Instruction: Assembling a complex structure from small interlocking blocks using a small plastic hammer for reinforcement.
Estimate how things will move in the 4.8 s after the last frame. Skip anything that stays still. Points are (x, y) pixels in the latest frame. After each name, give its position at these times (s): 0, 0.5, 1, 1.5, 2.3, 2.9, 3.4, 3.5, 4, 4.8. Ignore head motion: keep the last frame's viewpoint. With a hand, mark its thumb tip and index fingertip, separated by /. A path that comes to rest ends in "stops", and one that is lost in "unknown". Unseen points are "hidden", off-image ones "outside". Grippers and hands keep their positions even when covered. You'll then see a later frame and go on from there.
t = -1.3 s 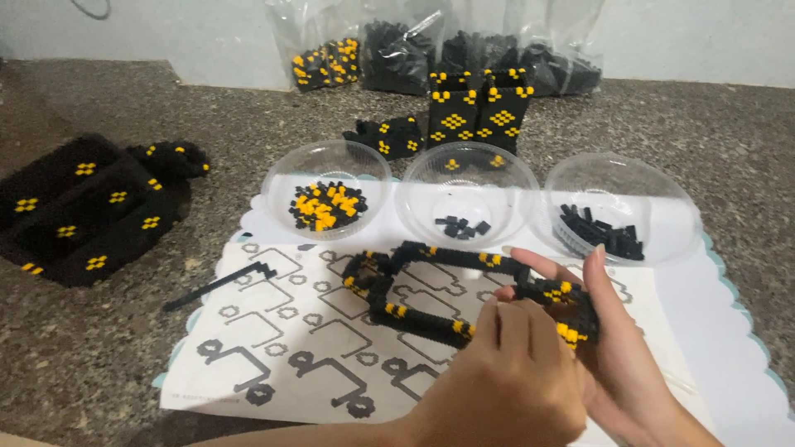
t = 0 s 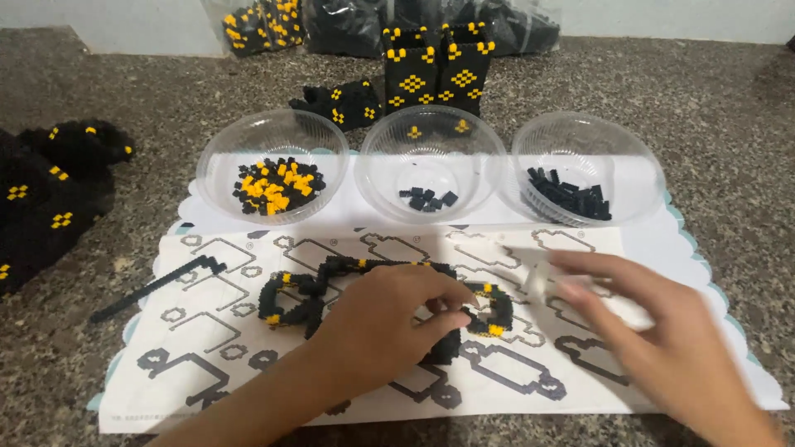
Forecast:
small white plastic hammer: (584, 296) (613, 283) (524, 323) (514, 322) (515, 316) (512, 320) (510, 322) (511, 324) (516, 322) (540, 320)
left hand: (461, 319)/(465, 304) (465, 344)/(470, 303) (465, 336)/(466, 295) stops
right hand: (562, 296)/(550, 261) (643, 325)/(616, 319) (573, 341)/(545, 326) (564, 345)/(534, 320) (564, 345)/(536, 314) (563, 348)/(527, 316) (570, 347)/(534, 317) (572, 347)/(535, 319) (575, 349)/(538, 315) (593, 353)/(565, 330)

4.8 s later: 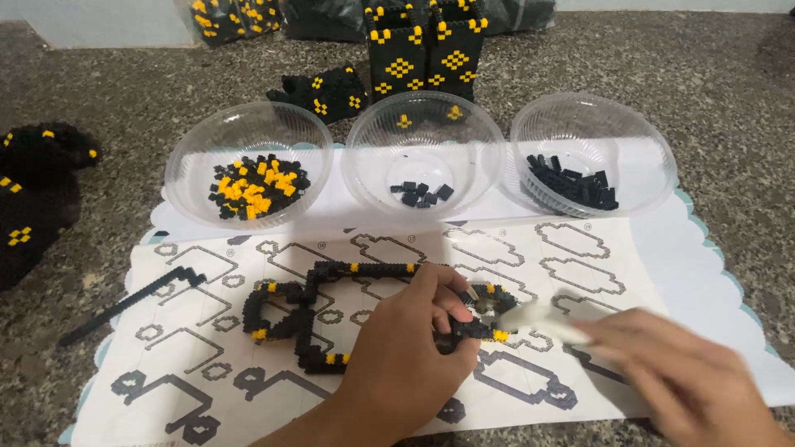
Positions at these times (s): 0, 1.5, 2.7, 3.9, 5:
black and yellow block frame with end loops: (376, 315) (377, 320) (370, 325) (380, 305) (448, 199)
small white plastic hammer: (549, 325) (508, 280) (350, 259) (585, 288) hidden
left hand: (472, 345)/(466, 298) (332, 274)/(337, 250) (281, 279)/(317, 244) (339, 261)/(351, 248) (398, 316)/(407, 253)
right hand: (609, 362)/(576, 336) (561, 305)/(537, 295) (390, 283)/(372, 267) (618, 316)/(601, 293) (561, 238)/(502, 185)

